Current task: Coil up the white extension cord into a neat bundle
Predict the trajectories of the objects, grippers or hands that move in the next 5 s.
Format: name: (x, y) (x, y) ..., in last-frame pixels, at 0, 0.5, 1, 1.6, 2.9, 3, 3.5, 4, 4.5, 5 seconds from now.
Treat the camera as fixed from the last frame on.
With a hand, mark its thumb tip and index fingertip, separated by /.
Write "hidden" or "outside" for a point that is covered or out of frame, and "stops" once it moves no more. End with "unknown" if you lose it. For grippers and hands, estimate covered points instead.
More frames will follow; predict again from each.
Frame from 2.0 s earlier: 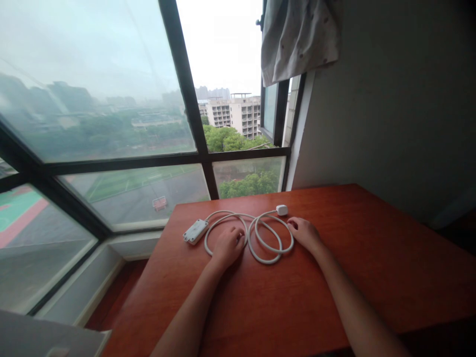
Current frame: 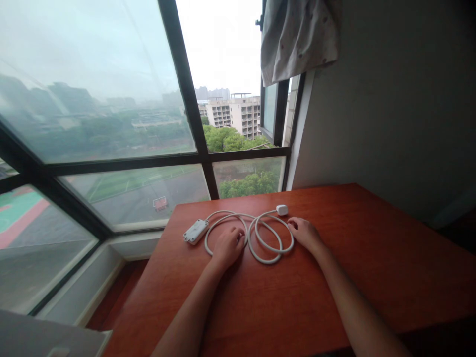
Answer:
white extension cord: (250, 230) (250, 230) (250, 230) (250, 230) (250, 230) (250, 230) (250, 230) (250, 231) (250, 224) (259, 217)
right hand: (290, 225)/(287, 224) (289, 225)/(287, 225) (290, 225)/(288, 224) (290, 225)/(287, 224) (290, 225)/(287, 225) (290, 225)/(287, 225) (290, 224)/(287, 223) (267, 217)/(264, 215) (300, 203)/(298, 209) (288, 212)/(287, 213)

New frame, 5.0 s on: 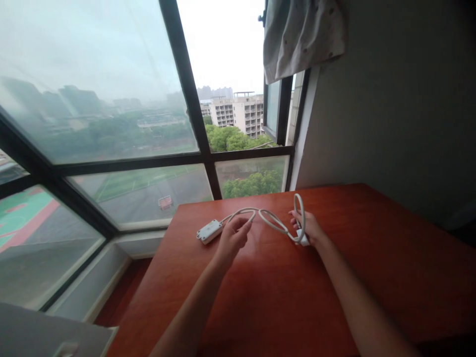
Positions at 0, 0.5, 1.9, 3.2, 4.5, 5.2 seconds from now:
white extension cord: (262, 217) (256, 228) (259, 236) (259, 237) (256, 233) (265, 228)
right hand: (291, 212)/(291, 214) (273, 217)/(272, 222) (314, 208)/(309, 205) (302, 209)/(297, 209) (307, 201)/(302, 198) (277, 197)/(273, 199)

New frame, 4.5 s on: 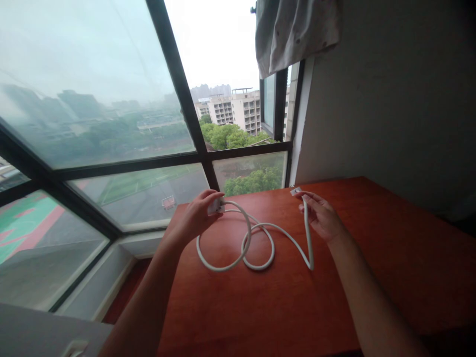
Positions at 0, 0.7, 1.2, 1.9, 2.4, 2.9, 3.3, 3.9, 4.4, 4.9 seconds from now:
white extension cord: (253, 231) (261, 226) (267, 222) (270, 218) (264, 215) (255, 211) (255, 203) (246, 209) (250, 224) (247, 233)
left hand: (221, 212)/(226, 197) (246, 217)/(248, 207) (242, 210)/(247, 208) (252, 180)/(259, 180) (263, 192)/(275, 192) (249, 186)/(257, 186) (242, 178)/(244, 177) (234, 171)/(238, 173) (235, 176)/(243, 179) (233, 185)/(241, 184)
right hand: (305, 198)/(300, 195) (273, 195)/(270, 197) (290, 174)/(288, 173) (269, 166)/(261, 161) (242, 171)/(238, 160) (276, 184)/(275, 188) (289, 167)/(286, 167) (271, 201)/(269, 192) (261, 207)/(256, 206) (271, 194)/(266, 193)

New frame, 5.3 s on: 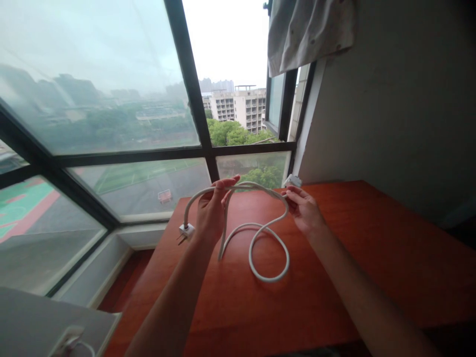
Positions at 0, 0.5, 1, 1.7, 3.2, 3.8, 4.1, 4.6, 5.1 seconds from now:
white extension cord: (253, 225) (250, 213) (258, 218) (260, 213) (276, 217) (273, 216) (272, 218) stops
left hand: (221, 182)/(233, 183) (170, 185)/(179, 199) (129, 202)/(139, 213) (138, 200)/(145, 207) (251, 200)/(254, 208) (268, 228)/(271, 228) (266, 218)/(266, 220) (273, 217)/(281, 208) (241, 193)/(241, 193)
right hand: (287, 192)/(289, 189) (309, 190)/(314, 187) (364, 203)/(368, 198) (364, 195)/(369, 191) (319, 200)/(315, 194) (278, 203)/(273, 200) (275, 208)/(267, 202) (276, 203)/(272, 207) (278, 201)/(275, 203)

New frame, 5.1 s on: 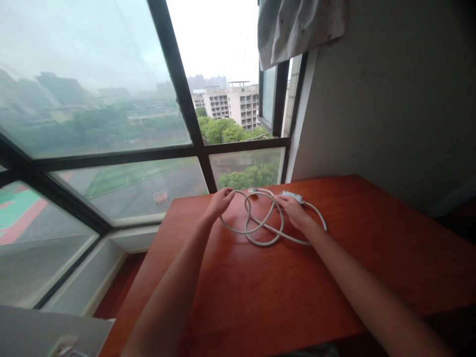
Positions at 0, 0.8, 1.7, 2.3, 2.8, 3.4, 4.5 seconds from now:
white extension cord: (268, 218) (282, 217) (288, 217) (282, 229) (284, 226) (283, 231) (275, 239)
right hand: (273, 198)/(270, 200) (299, 189)/(300, 179) (329, 189)/(328, 174) (306, 203)/(292, 192) (309, 203)/(292, 193) (300, 209)/(285, 202) (294, 213)/(278, 207)

